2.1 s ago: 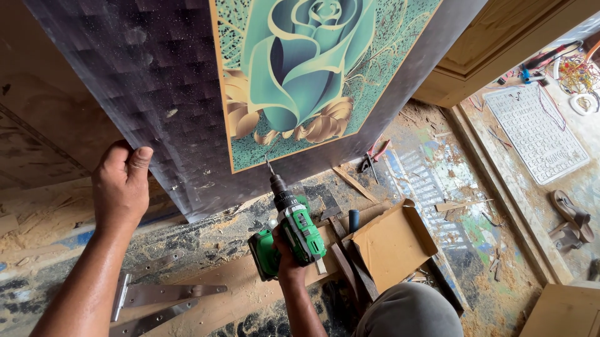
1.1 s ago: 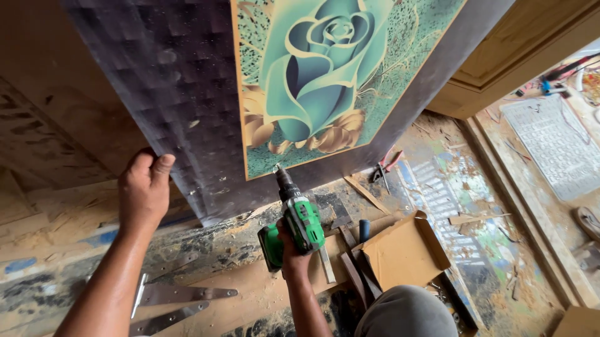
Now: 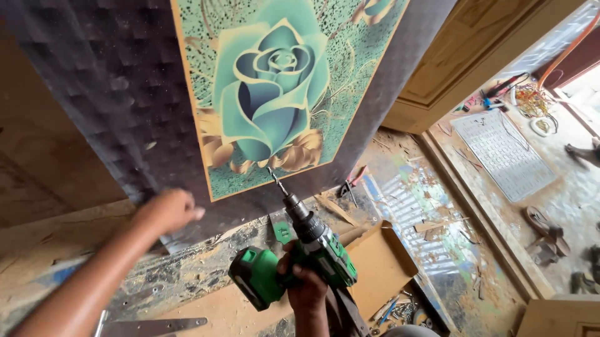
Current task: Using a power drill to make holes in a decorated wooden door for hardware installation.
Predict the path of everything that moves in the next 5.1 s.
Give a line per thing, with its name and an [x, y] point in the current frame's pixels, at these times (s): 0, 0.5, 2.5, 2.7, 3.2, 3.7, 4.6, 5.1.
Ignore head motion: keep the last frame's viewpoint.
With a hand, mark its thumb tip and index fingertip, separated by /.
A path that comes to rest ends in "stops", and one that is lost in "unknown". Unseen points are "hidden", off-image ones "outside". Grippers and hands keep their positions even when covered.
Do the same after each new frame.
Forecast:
green cordless drill: [319, 255] [312, 256] outside outside hidden hidden hidden hidden
steel twist drill bit: [277, 182] [266, 183] outside outside hidden hidden hidden hidden
left hand: [204, 218]/[193, 210] [183, 209]/[187, 186] unknown

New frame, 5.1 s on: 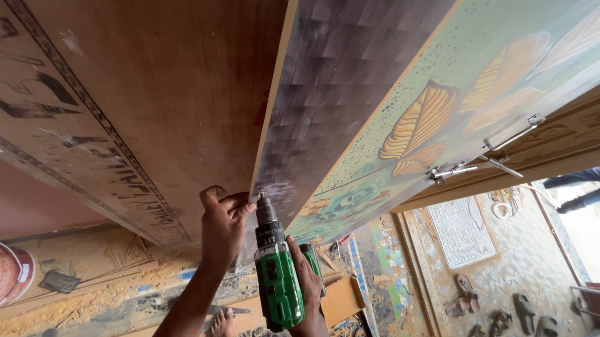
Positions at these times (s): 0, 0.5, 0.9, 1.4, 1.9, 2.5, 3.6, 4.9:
green cordless drill: [278, 279] [301, 301] [323, 293] [322, 290] [321, 288] [312, 263] [378, 270] [374, 258]
steel twist drill bit: [262, 194] [279, 215] [299, 198] [296, 196] [295, 195] [296, 183] [351, 185] [352, 180]
left hand: [249, 203]/[222, 194] [251, 201]/[233, 186] [296, 206]/[255, 173] [299, 213]/[254, 175] [290, 205]/[255, 180] [277, 197]/[248, 179] stops
right hand: [275, 272]/[296, 236] [300, 303]/[318, 273] [322, 281]/[336, 257] [324, 273]/[333, 251] [314, 279]/[335, 251] [300, 264]/[328, 228] [355, 270]/[356, 256] [354, 257]/[378, 234]

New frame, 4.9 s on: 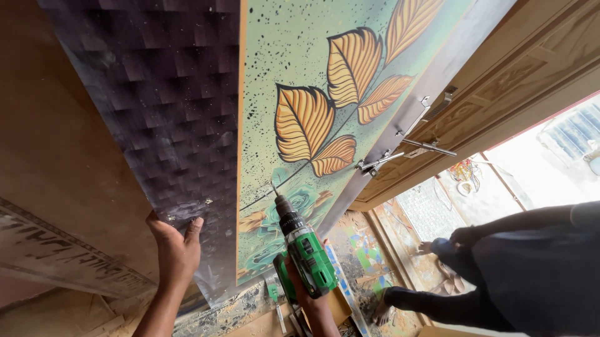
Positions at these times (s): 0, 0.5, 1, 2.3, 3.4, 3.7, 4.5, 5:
left hand: [200, 218]/[164, 204] [201, 218]/[162, 202] [109, 66]/[51, 25] unknown
right hand: [288, 262]/[308, 235] [288, 271]/[304, 248] unknown

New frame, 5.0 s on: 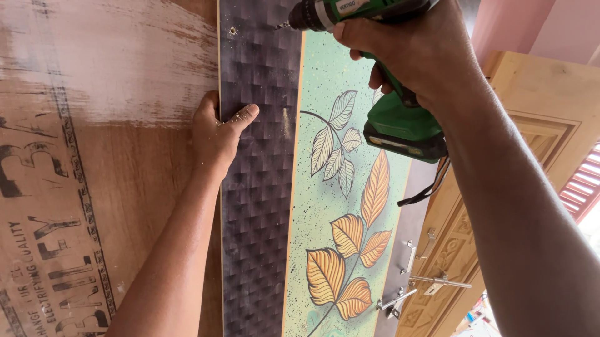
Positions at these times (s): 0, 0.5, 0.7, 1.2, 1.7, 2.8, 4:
green cordless drill: [382, 42] [378, 45] [377, 47] [371, 57] [396, 77] [444, 70] [424, 75]
steel twist drill bit: [282, 25] [282, 25] [281, 26] [286, 28] [292, 29] [358, 46] [353, 48]
right hand: [340, 30]/[352, 27] [336, 25]/[350, 31] [333, 26]/[348, 34] [323, 27]/[333, 33] [351, 29]/[360, 29] [410, 49]/[418, 47] [393, 50]/[403, 52]

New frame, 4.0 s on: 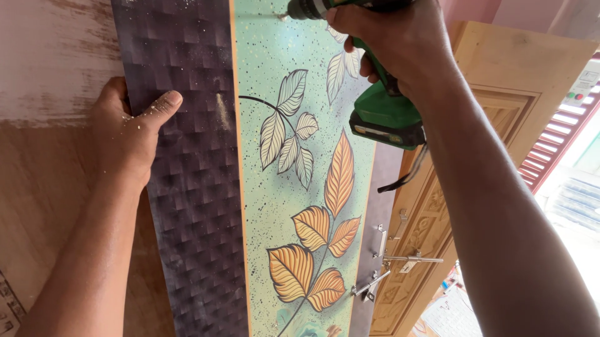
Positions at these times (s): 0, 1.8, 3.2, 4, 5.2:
green cordless drill: [370, 47] outside outside outside outside
steel twist drill bit: [284, 16] outside hidden outside hidden
left hand: [178, 93]/[158, 87] outside outside outside outside
right hand: [331, 17]/[344, 20] outside outside outside outside

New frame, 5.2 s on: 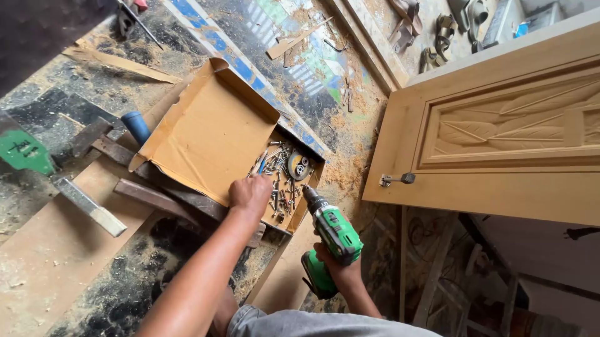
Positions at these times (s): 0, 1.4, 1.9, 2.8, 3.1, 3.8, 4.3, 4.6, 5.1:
green cordless drill: [334, 239] [290, 222] [245, 260] [205, 294] [213, 296] [248, 180] [242, 150] stops
blue screwdriver bit: [262, 164] [188, 162] [138, 183] [99, 196] [134, 198] [244, 93] [200, 78] stops
left hand: [254, 189]/[252, 190] [146, 141]/[157, 143] [147, 189]/[165, 192] [118, 205]/[144, 221] [148, 207]/[167, 227] [121, 172]/[113, 155] [103, 198]/[100, 186] [164, 207]/[161, 196] [234, 247]/[241, 231]
right hand: [315, 246]/[330, 218] [269, 248]/[264, 224] [236, 259]/[238, 221] [208, 281]/[196, 255] [224, 281]/[207, 254] [258, 198]/[254, 153] [270, 168]/[268, 158] [259, 192]/[257, 186] [251, 241]/[249, 226]

